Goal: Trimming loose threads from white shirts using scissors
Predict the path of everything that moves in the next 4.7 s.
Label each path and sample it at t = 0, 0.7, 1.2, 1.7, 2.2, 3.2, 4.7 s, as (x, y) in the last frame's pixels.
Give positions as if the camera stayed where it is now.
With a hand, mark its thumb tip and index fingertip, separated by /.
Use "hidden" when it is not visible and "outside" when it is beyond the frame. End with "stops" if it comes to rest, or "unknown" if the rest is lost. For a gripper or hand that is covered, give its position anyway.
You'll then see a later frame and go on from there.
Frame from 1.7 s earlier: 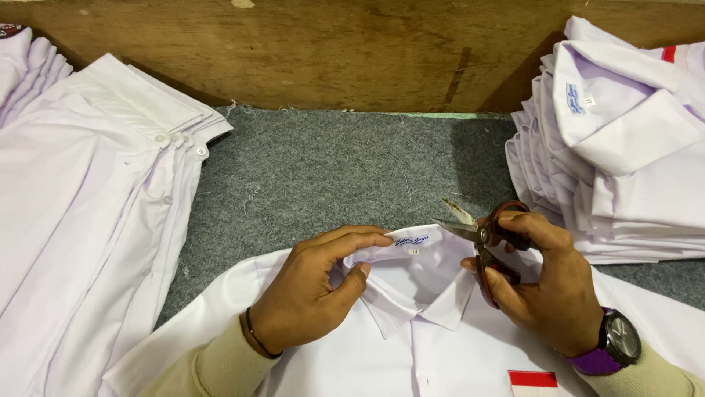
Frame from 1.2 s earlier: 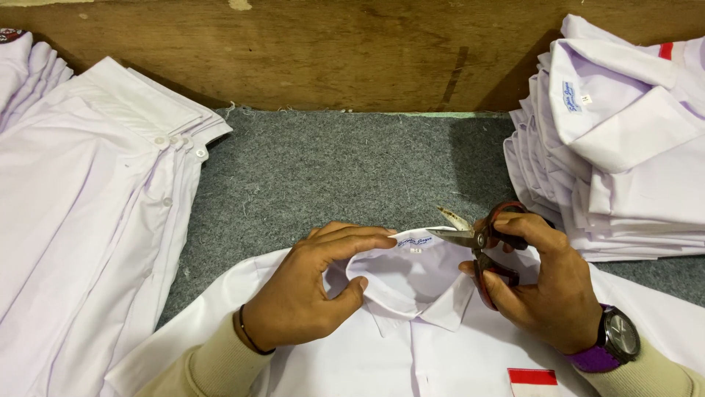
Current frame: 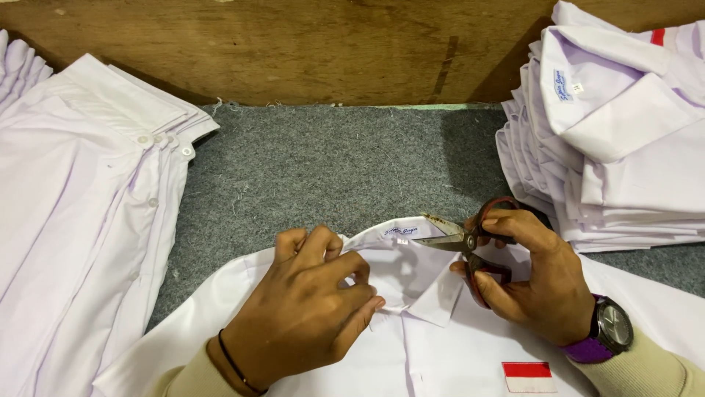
red-handled scissors: (468, 241) (456, 256) (459, 252) (469, 260) (438, 320) (490, 265) (501, 297)
white short-sleeved shirt with flag patch: (405, 344) (407, 348) (406, 350) (406, 350) (404, 350) (407, 350) (408, 365)
left hand: (381, 303)/(359, 301) (352, 286)/(357, 298) (280, 192)/(279, 201) (387, 282)/(344, 204) (373, 299)/(352, 208) (385, 288)/(381, 232) (406, 324)/(411, 305)
right hand: (476, 270)/(494, 223) (459, 280)/(472, 237) (464, 280)/(483, 233) (469, 288)/(491, 243) (444, 345)/(419, 305) (466, 298)/(479, 257) (465, 362)/(473, 277)

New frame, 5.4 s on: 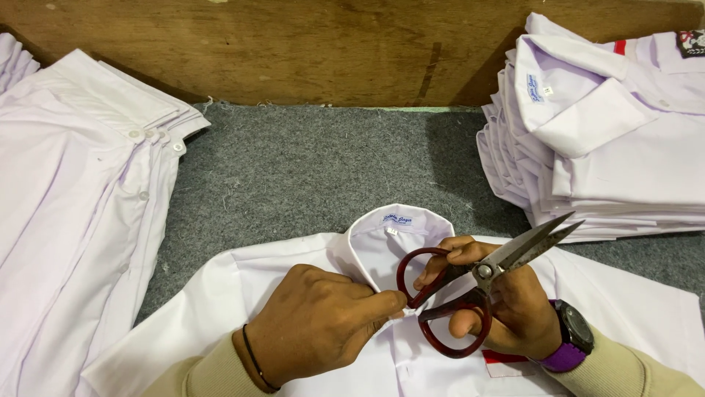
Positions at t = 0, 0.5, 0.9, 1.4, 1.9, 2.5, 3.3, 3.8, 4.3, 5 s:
red-handled scissors: (485, 272) (475, 283) (470, 285) (464, 281) (474, 259) (481, 255) (454, 283) (468, 246) (472, 177) (398, 160)
white short-sleeved shirt with flag patch: (397, 347) (399, 359) (403, 365) (404, 365) (409, 357) (413, 356) (416, 356) (420, 353) (427, 350) (381, 351)
left hand: (389, 314)/(395, 307) (415, 326)/(398, 307) (404, 327)/(388, 325) (401, 332)/(388, 327) (402, 319)/(382, 331) (401, 320)/(384, 332) (414, 321)/(393, 333) (416, 318)/(383, 336) (417, 320)/(384, 331) (348, 243)/(337, 184)
right hand: (456, 337)/(452, 268) (450, 338)/(446, 270) (450, 342)/(439, 274) (446, 333)/(432, 275) (458, 308)/(447, 251) (464, 306)/(450, 248) (444, 328)/(430, 275) (455, 298)/(443, 244) (458, 214)/(481, 188) (391, 221)/(393, 200)

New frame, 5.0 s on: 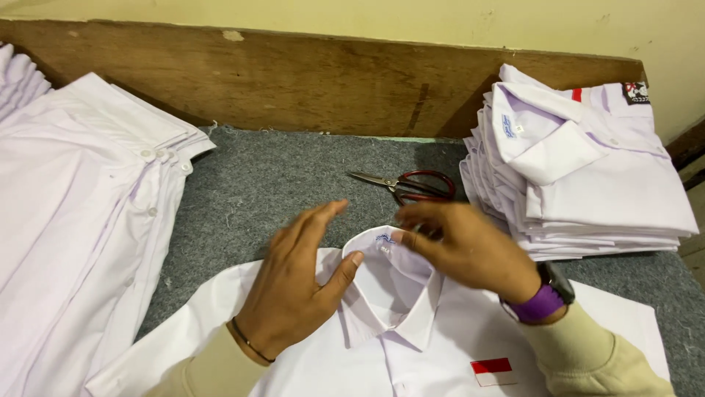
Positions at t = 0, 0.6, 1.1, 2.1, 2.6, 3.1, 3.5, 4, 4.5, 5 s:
red-handled scissors: (397, 184) (397, 184) (397, 184) (394, 185) (401, 162) (423, 229) (427, 297) (425, 303) (429, 286) (417, 284)
white short-sleeved shirt with flag patch: (388, 355) (393, 363) (393, 364) (391, 371) (386, 373) (388, 364) (395, 348) (400, 344) (389, 342) (387, 342)
left hand: (357, 256)/(347, 204) (372, 280)/(368, 281) (365, 274)/(376, 276) (373, 297)/(388, 264) (334, 302)/(356, 263) (351, 275)/(356, 238) (356, 273)/(362, 237) (359, 268)/(364, 232) (345, 258)/(341, 245) (340, 252)/(342, 244)
right hand: (393, 238)/(392, 220) (389, 276)/(387, 275) (401, 270)/(390, 277) (396, 201)/(393, 182) (394, 178)/(407, 153) (443, 270)/(422, 217) (440, 336)/(435, 281) (433, 337)/(436, 286) (436, 320)/(443, 271) (429, 311)/(429, 275)

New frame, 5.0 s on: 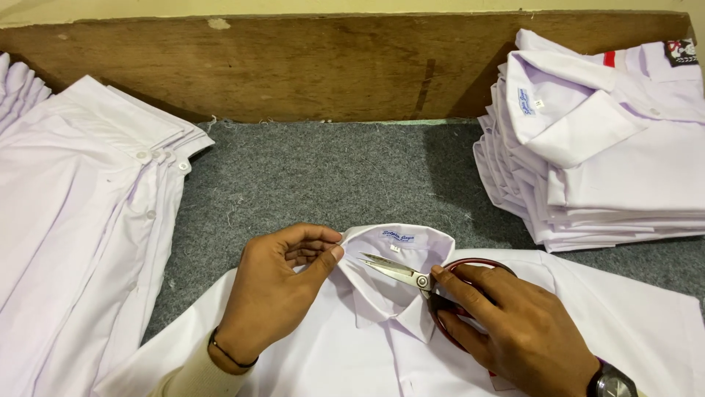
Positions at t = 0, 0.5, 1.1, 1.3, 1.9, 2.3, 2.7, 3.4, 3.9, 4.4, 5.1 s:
red-handled scissors: (425, 282) (411, 299) (416, 294) (416, 296) (464, 231) (442, 186) (410, 168) stops
left hand: (341, 251)/(344, 242) (338, 256)/(353, 245) (344, 253)/(356, 235) (347, 255)/(356, 233) (362, 295)/(370, 287) (356, 289)/(374, 249) (312, 264)/(316, 239) (314, 247)/(320, 251) (319, 244)/(319, 222) (319, 255)/(321, 261) (308, 265)/(306, 265)
right hand: (439, 311)/(438, 273) (436, 310)/(428, 283) (432, 325)/(430, 287) (431, 329)/(430, 290) (473, 272)/(485, 226) (453, 220)/(456, 184) (429, 191)/(418, 182) (470, 262)/(447, 246) (470, 240)/(469, 231) (481, 241)/(478, 226) (487, 236)/(479, 231)

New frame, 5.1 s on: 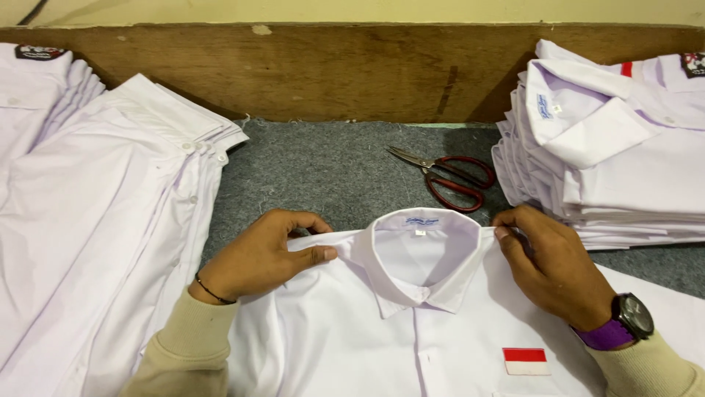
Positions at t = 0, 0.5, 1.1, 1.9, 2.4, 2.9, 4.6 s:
white short-sleeved shirt with flag patch: (419, 336) (418, 336) (420, 335) (420, 350) (460, 395) outside (458, 390)
left hand: (335, 250)/(333, 251) (308, 273)/(315, 247) (307, 274)/(306, 252) (297, 286)/(280, 278) unknown
right hand: (502, 232)/(495, 228) (496, 238)/(491, 232) (492, 240)/(490, 239) (513, 269)/(515, 248) unknown

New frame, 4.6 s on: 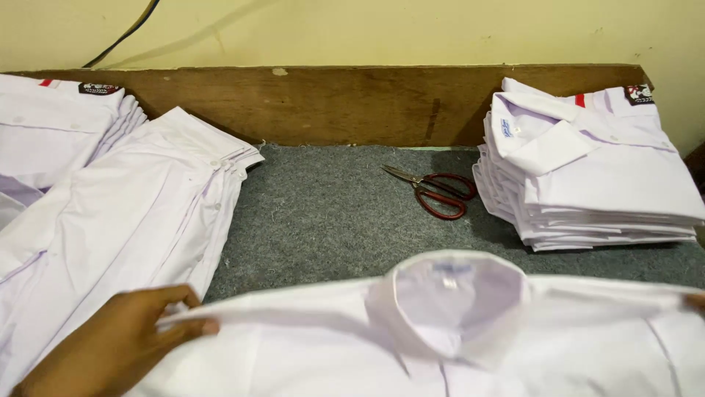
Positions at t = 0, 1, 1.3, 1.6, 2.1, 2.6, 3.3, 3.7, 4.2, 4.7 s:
white short-sleeved shirt with flag patch: (446, 373) (420, 314) (419, 315) (426, 328) (429, 343) (427, 344) (420, 351) (438, 353) (445, 347) (449, 345)
left hand: (212, 333)/(192, 331) (363, 246)/(366, 239) (359, 239)/(363, 238) (361, 243)/(365, 241) (362, 243)/(364, 245) (361, 243)/(364, 244) (423, 239)/(423, 218) (557, 270)/(535, 251) (567, 240)/(556, 255) (574, 240)/(554, 248)

